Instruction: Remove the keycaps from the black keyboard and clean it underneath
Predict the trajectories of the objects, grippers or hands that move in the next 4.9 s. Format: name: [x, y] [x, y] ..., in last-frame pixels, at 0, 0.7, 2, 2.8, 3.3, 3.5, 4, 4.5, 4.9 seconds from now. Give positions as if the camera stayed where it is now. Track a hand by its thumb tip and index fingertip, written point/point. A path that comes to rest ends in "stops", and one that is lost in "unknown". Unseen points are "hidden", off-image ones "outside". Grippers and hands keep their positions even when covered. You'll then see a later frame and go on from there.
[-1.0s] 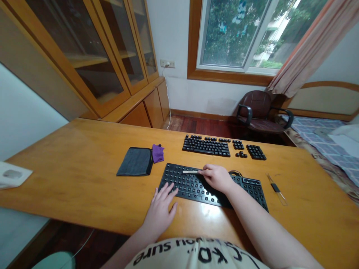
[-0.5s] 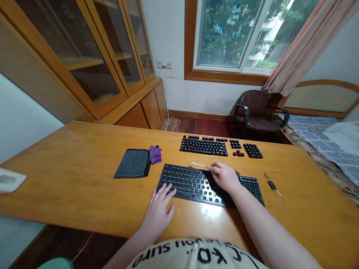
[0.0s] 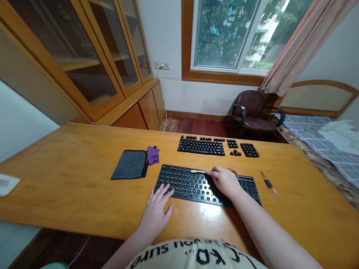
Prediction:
white toothbrush: [205, 172] [214, 171] [230, 181] [247, 171] [248, 186] [254, 175] [216, 185] [207, 185] [208, 193]
right hand: [212, 174]/[207, 172] [219, 176]/[214, 174] [239, 180]/[234, 181] [254, 178]/[249, 176] [259, 187]/[253, 185] [261, 182]/[256, 179] [225, 193]/[217, 185] [215, 194]/[209, 184] [216, 205]/[209, 193]

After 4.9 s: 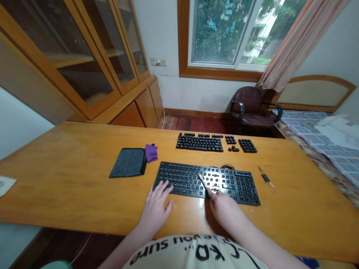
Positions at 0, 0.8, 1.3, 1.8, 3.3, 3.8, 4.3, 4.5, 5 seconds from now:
white toothbrush: [206, 188] [204, 184] [226, 192] [210, 188] [214, 185] [232, 199] [232, 203] [226, 184] [238, 202]
right hand: [214, 200]/[208, 189] [212, 194]/[205, 184] [234, 206]/[224, 198] [218, 199]/[211, 190] [223, 195]/[215, 185] [242, 210]/[232, 203] [243, 211]/[234, 210] [236, 196]/[226, 187] [248, 211]/[237, 207]

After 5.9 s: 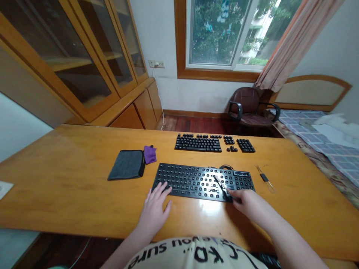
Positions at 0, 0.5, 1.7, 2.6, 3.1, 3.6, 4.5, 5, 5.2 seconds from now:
white toothbrush: [225, 189] [234, 184] hidden [210, 178] [173, 173] [174, 164] [165, 191] [165, 182] [166, 181]
left hand: [168, 200]/[171, 190] [168, 200]/[171, 189] [168, 200]/[171, 189] [168, 200]/[172, 189] [168, 201]/[172, 189] [167, 202]/[172, 190] [160, 200]/[163, 187] stops
right hand: [238, 201]/[229, 194] [245, 189]/[235, 185] unknown

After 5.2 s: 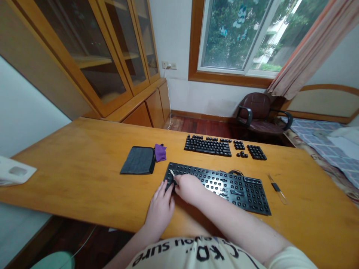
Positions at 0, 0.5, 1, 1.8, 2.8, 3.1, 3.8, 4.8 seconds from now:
white toothbrush: [176, 180] [182, 182] [177, 189] [188, 163] [191, 168] [193, 168] [195, 170] [199, 173]
right hand: [178, 185]/[176, 182] [182, 183]/[177, 175] [176, 190]/[174, 184] [187, 169]/[185, 155] [196, 172]/[190, 169] [198, 170]/[192, 168] [200, 172]/[195, 171] [205, 172]/[200, 171]

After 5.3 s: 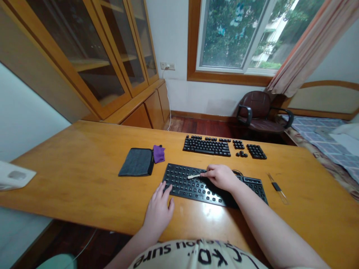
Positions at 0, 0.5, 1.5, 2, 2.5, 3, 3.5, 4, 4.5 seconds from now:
white toothbrush: [201, 175] [208, 167] [210, 176] [216, 166] [219, 169] [220, 173] [228, 171] [222, 173] [223, 183]
left hand: [170, 198]/[171, 186] [170, 198]/[171, 186] [170, 198]/[171, 186] [169, 198]/[171, 186] [169, 198]/[171, 186] [170, 198]/[171, 186] [169, 198]/[171, 186] [169, 198]/[170, 183] [181, 208]/[189, 197]
right hand: [207, 175]/[201, 174] [213, 170]/[208, 168] [216, 175]/[210, 174] [221, 170]/[215, 169] [224, 172]/[218, 171] [226, 174]/[220, 173] [232, 176]/[226, 175] [230, 181]/[224, 174] [234, 188]/[226, 186]

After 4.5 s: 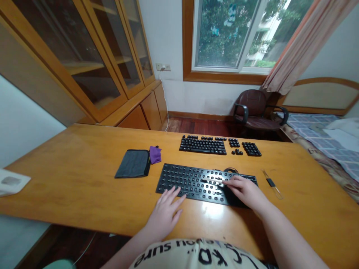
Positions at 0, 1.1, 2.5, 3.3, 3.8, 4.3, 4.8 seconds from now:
white toothbrush: [218, 182] [225, 184] [172, 171] [174, 166] [172, 164] [163, 188] [142, 184]
left hand: [177, 208]/[185, 196] [179, 212]/[186, 196] [180, 213]/[187, 197] [180, 213]/[187, 196] [180, 213]/[186, 197] [160, 183]/[166, 185] [145, 184]/[143, 188]
right hand: [230, 185]/[222, 184] [235, 185]/[226, 185] [178, 171]/[173, 170] [178, 166]/[175, 164] [176, 163]/[174, 164] [178, 194]/[175, 191] [217, 192]/[217, 180]

